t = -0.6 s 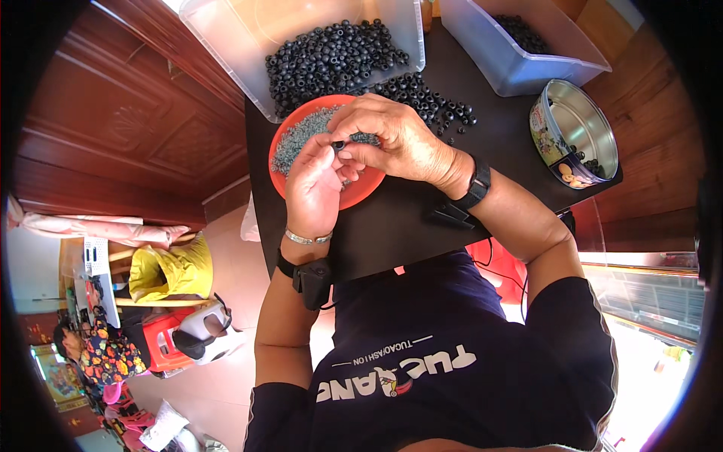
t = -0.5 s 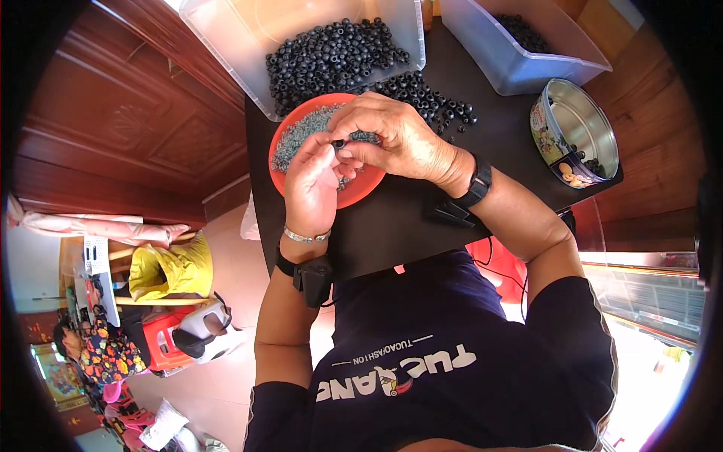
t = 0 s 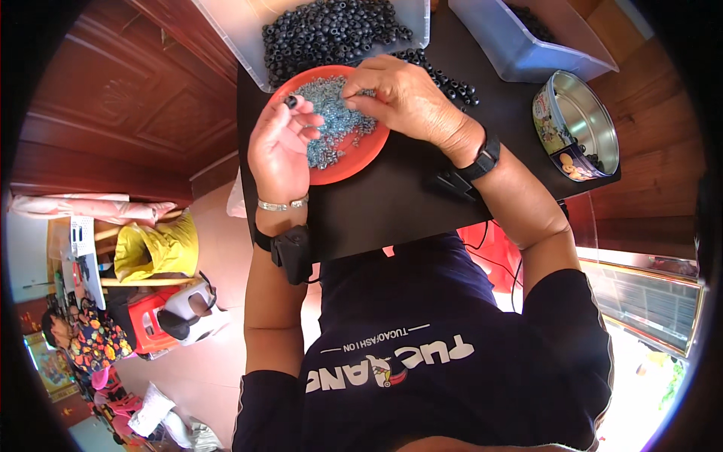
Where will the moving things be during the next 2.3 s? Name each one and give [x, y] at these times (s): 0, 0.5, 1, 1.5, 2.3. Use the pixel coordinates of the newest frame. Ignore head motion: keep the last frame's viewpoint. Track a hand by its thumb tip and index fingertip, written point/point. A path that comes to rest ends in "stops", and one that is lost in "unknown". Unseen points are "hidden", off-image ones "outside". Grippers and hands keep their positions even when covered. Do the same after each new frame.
black bead: [290, 102] [228, 116] [255, 111] [255, 106] [279, 99]
left hand: [279, 107]/[296, 102] [225, 121]/[230, 115] [243, 114]/[254, 111] [246, 110]/[253, 105] [270, 101]/[276, 98]
right hand: [356, 108]/[352, 95] [371, 82]/[368, 74] [363, 125]/[357, 117] [361, 113]/[359, 110] [360, 130]/[359, 128]

